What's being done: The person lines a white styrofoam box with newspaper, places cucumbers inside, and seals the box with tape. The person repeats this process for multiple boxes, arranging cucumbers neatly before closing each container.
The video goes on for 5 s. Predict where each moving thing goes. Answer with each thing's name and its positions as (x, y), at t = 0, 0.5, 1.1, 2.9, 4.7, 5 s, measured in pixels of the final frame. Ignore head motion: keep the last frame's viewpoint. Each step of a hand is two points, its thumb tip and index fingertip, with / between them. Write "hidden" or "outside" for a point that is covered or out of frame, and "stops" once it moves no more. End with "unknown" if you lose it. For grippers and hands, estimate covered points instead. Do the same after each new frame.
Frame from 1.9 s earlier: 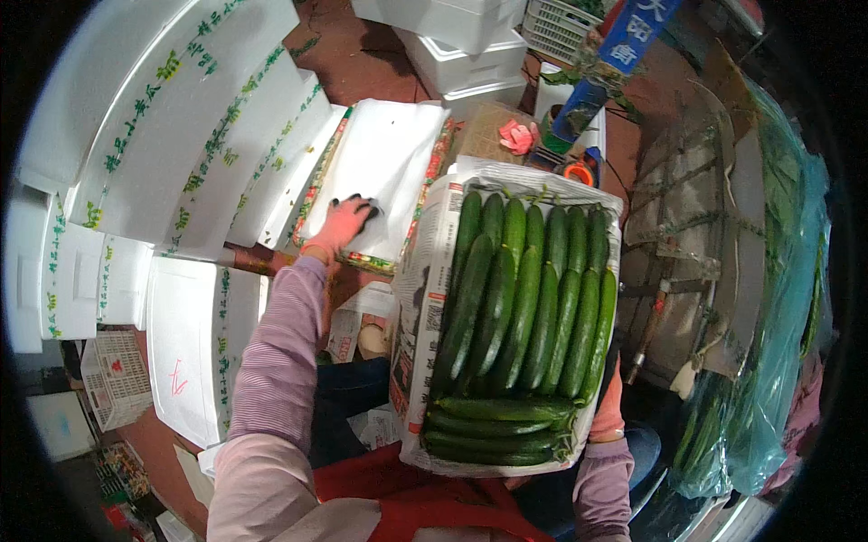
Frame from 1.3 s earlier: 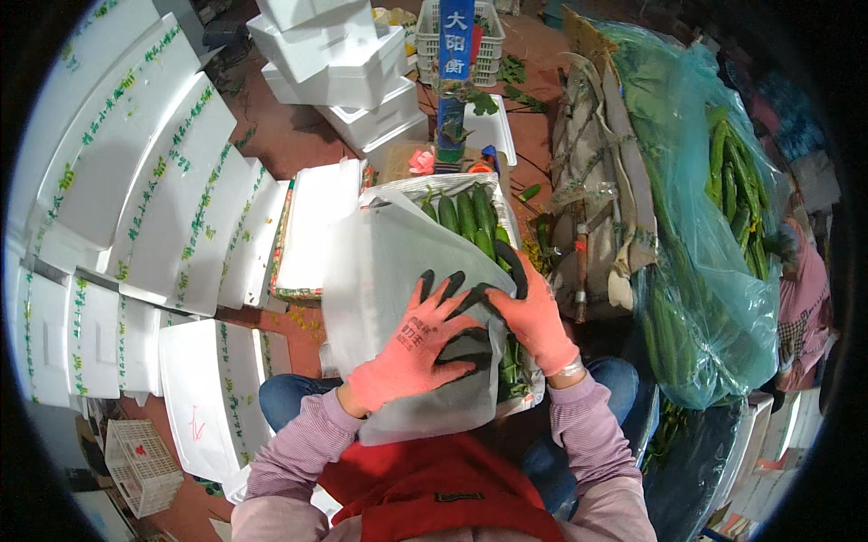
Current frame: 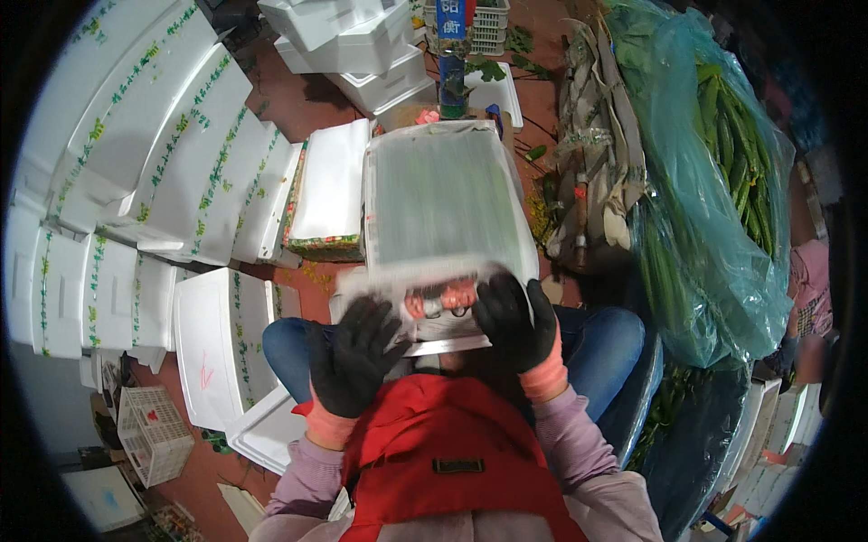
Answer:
newspaper box lining: (434, 301) (477, 325) (469, 251) (453, 250) (436, 230) (436, 230)
left hand: (315, 334)/(356, 306) (449, 243)/(434, 199) (444, 248)/(425, 208) (379, 357)/(371, 344) (483, 357)/(493, 337) (481, 349)/(496, 326)
right hand: (537, 293)/(507, 284) (541, 148)/(535, 141) (512, 195)/(486, 183) (392, 219)/(403, 183) (492, 123)/(511, 126) (512, 135)/(525, 140)

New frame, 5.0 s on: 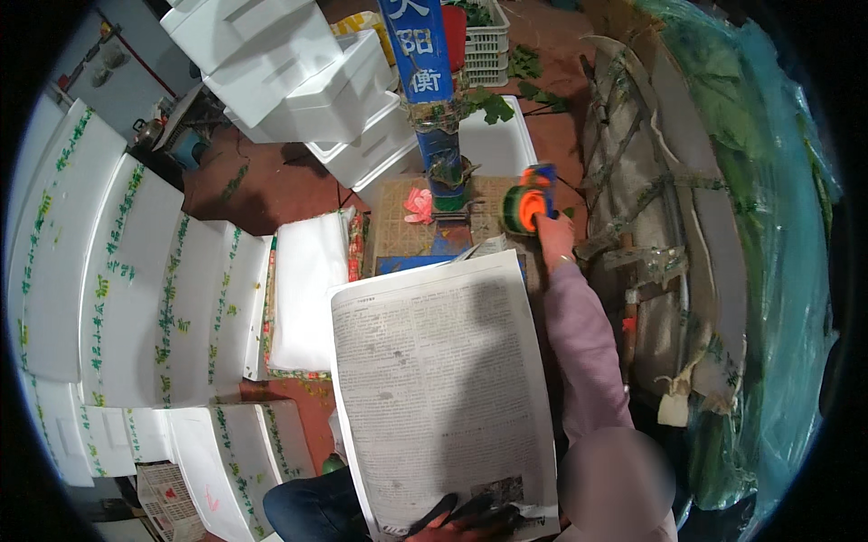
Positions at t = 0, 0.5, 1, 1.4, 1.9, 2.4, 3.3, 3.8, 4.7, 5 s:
orange and blue tape dispenser: (529, 203) (599, 395) (579, 373) (423, 350) (440, 378) (426, 379) (483, 341) stops
torn piece of newspaper: (343, 425) (343, 425) (343, 425) (343, 425) (343, 425) (268, 397) (357, 492) (368, 472) (391, 458) (384, 453)
left hand: outside/(513, 523) outside/(516, 519) outside/(491, 516) outside/(489, 529) (342, 418)/(330, 402) (261, 403)/(258, 394) (352, 495)/(302, 460) (341, 464)/(327, 443) (394, 464)/(321, 423) (395, 493)/(326, 430)
right hand: (538, 213)/(553, 215) (543, 403)/(556, 378) (585, 362)/(560, 341) (434, 343)/(452, 307) (441, 362)/(444, 322) (432, 368)/(438, 325) (477, 332)/(459, 294) (472, 332)/(457, 298) (484, 326)/(458, 293) (485, 322)/(457, 288)

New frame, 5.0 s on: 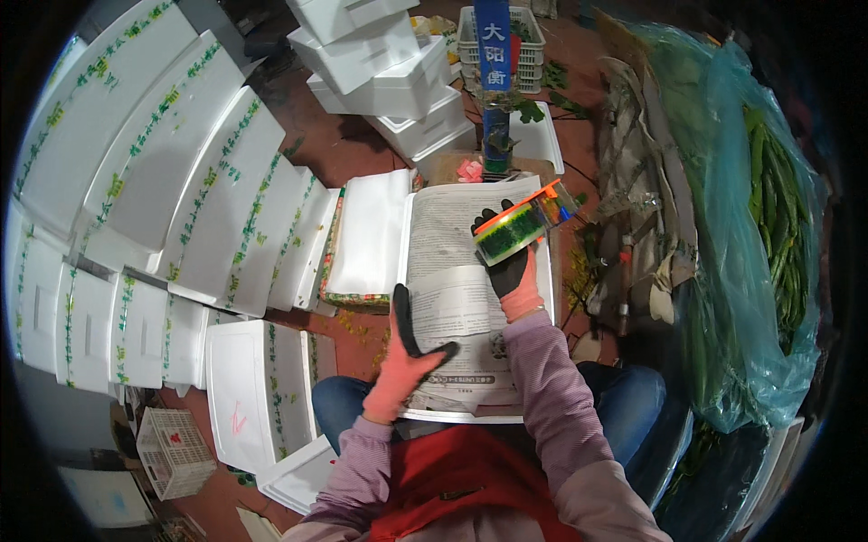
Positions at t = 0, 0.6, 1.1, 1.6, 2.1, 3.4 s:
orange and blue tape dispenser: (522, 225) (525, 226) (560, 207) (553, 221) (601, 202) (510, 258)
torn piece of newspaper: (450, 301) (448, 312) (447, 268) (465, 257) (481, 295) (466, 293)
left hand: (448, 352)/(401, 294) (420, 325)/(396, 301) (366, 308)/(355, 269) (403, 309)/(381, 283) (481, 353)/(486, 309) (399, 297)/(388, 290)
right hand: (520, 225)/(502, 205) (523, 225)/(506, 205) (525, 228)/(506, 207) (512, 245)/(505, 225) (603, 215)/(578, 186) (522, 250)/(539, 228)

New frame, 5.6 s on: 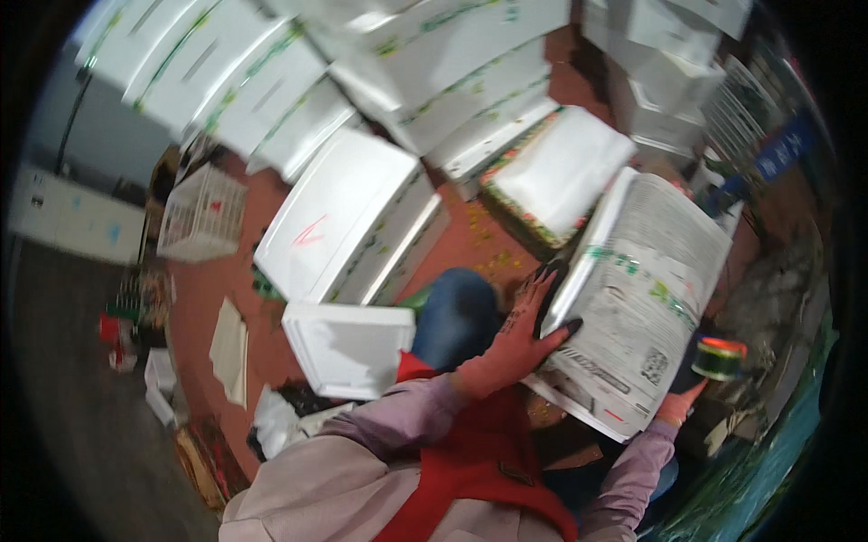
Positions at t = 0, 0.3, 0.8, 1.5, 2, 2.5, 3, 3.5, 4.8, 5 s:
white styrofoam box of cucumbers: (635, 301) (635, 301) (635, 301) (635, 301) (635, 301) (635, 301) (635, 301) (635, 301) (566, 286) (679, 292)
orange and blue tape dispenser: (719, 358) (730, 408) (703, 491) (611, 431) (595, 450) (585, 421) (709, 278) (654, 380) (673, 367) (704, 306)
white styrofoam lid with red mark: (347, 350) (349, 354) (548, 317) (704, 353) (703, 340) (685, 349) (713, 321) (713, 321) (569, 272) (690, 275)
left hand: (538, 328)/(543, 279) (356, 335)/(341, 287) (331, 313)/(294, 252) (737, 251)/(751, 210) (711, 222)/(698, 203) (717, 227)/(704, 206) (713, 224)/(703, 217) (719, 275)/(733, 245) (536, 155)/(525, 146) (675, 321)/(689, 280)
right hand: (676, 371)/(697, 362) (685, 412)/(709, 404) (679, 462)/(706, 459) (616, 427)/(631, 414) (609, 447)/(613, 417) (585, 427)/(598, 406) (718, 284)/(724, 271) (651, 393)/(673, 370) (674, 374)/(686, 367) (711, 324)/(720, 304)

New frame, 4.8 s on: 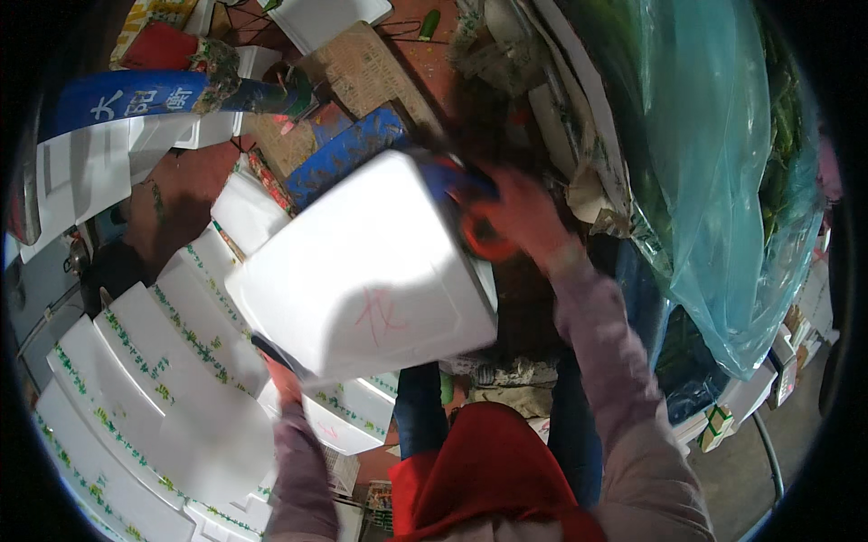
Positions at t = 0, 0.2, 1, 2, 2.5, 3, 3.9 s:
white styrofoam box of cucumbers: (373, 271) (361, 263) (380, 238) (361, 264) (366, 264) stops
orange and blue tape dispenser: (472, 214) (402, 157) (476, 204) (460, 280) (399, 106) (417, 218) (515, 370)
white styrofoam lid with red mark: (359, 271) (334, 278) (345, 270) (356, 278) (355, 293) (359, 304) (359, 304)
left hand: (259, 336)/(253, 326) (396, 259)/(348, 238) (435, 225)/(390, 204) (264, 313)/(266, 309) (393, 243)/(330, 234) (383, 239)/(320, 235) (391, 266)/(383, 250)
right hand: (481, 216)/(484, 181) (432, 143)/(410, 113) (495, 211)/(497, 171) (462, 274)/(475, 236) (399, 139)/(390, 106) (446, 217)/(428, 183) (538, 374)/(532, 336)

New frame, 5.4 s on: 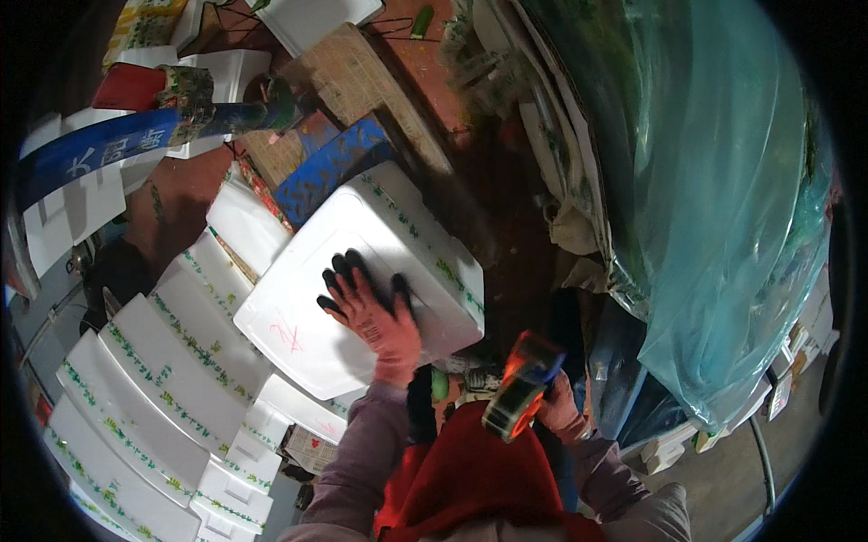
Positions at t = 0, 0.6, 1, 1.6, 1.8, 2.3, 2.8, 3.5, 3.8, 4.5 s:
white styrofoam box of cucumbers: (373, 271) (355, 300) (383, 281) (363, 425) (333, 458) (334, 428) (297, 436) stops
orange and blue tape dispenser: (522, 386) (359, 155) (510, 125) (311, 334) (246, 448) (385, 353) (483, 299) (468, 315) (435, 233) (323, 91)
white styrofoam lid with red mark: (353, 291) (347, 306) (373, 289) (364, 443) (333, 482) (325, 445) (287, 455) stops
left hand: (396, 281)/(346, 257) (324, 227)/(309, 222) (282, 341)/(288, 325) (379, 479)/(383, 466) (387, 511)/(387, 499) (349, 459)/(354, 472) unknown
right hand: (519, 397)/(519, 365) (373, 160)/(365, 151) (512, 154)/(478, 167) (350, 385)/(327, 341) (257, 460)/(251, 448) (388, 362)/(396, 344) (465, 310)/(480, 286) (463, 334)/(476, 313) (445, 246)/(450, 244) (304, 82)/(327, 47)

